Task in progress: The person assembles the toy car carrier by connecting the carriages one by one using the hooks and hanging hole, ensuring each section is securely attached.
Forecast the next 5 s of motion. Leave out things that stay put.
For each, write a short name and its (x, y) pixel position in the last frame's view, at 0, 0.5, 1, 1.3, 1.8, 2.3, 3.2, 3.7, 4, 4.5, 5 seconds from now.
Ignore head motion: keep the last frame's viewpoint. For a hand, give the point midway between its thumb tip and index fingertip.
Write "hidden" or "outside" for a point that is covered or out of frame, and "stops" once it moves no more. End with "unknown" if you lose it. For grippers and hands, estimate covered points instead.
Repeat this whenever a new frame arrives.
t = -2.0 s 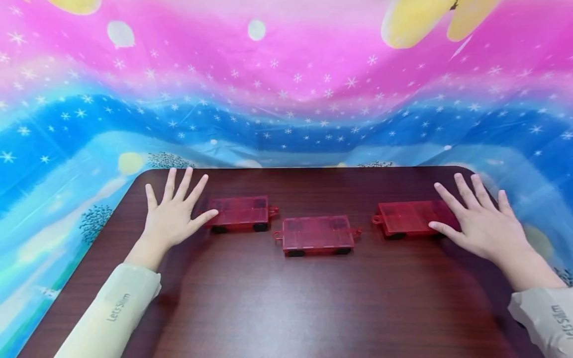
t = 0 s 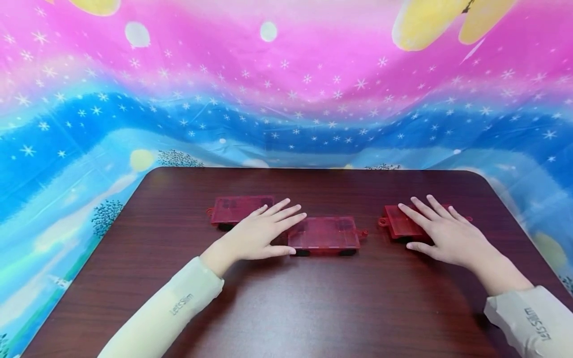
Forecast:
translucent red toy carriage: (421, 221) (421, 221) (422, 220) (423, 220) (422, 224) (421, 227) (412, 232) (411, 236) (411, 236) (412, 237) (419, 239)
right hand: (406, 226) (407, 225) (409, 225) (410, 226) (409, 229) (408, 232) (400, 237) (398, 240) (397, 240) (399, 242) (384, 237)

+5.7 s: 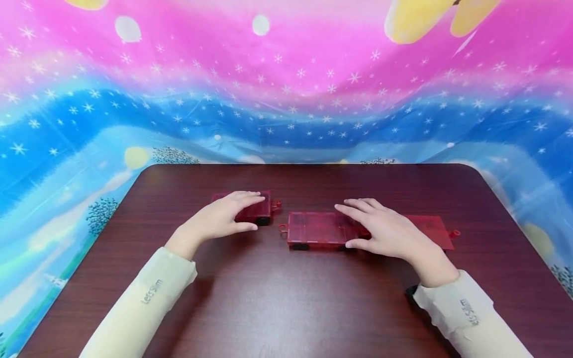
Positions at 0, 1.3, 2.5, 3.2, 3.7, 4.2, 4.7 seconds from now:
translucent red toy carriage: (240, 207) (242, 206) (238, 216) (239, 225) (242, 227) stops
left hand: (262, 214) (263, 207) (261, 218) (262, 226) (265, 229) stops
right hand: (345, 226) (326, 235) stops

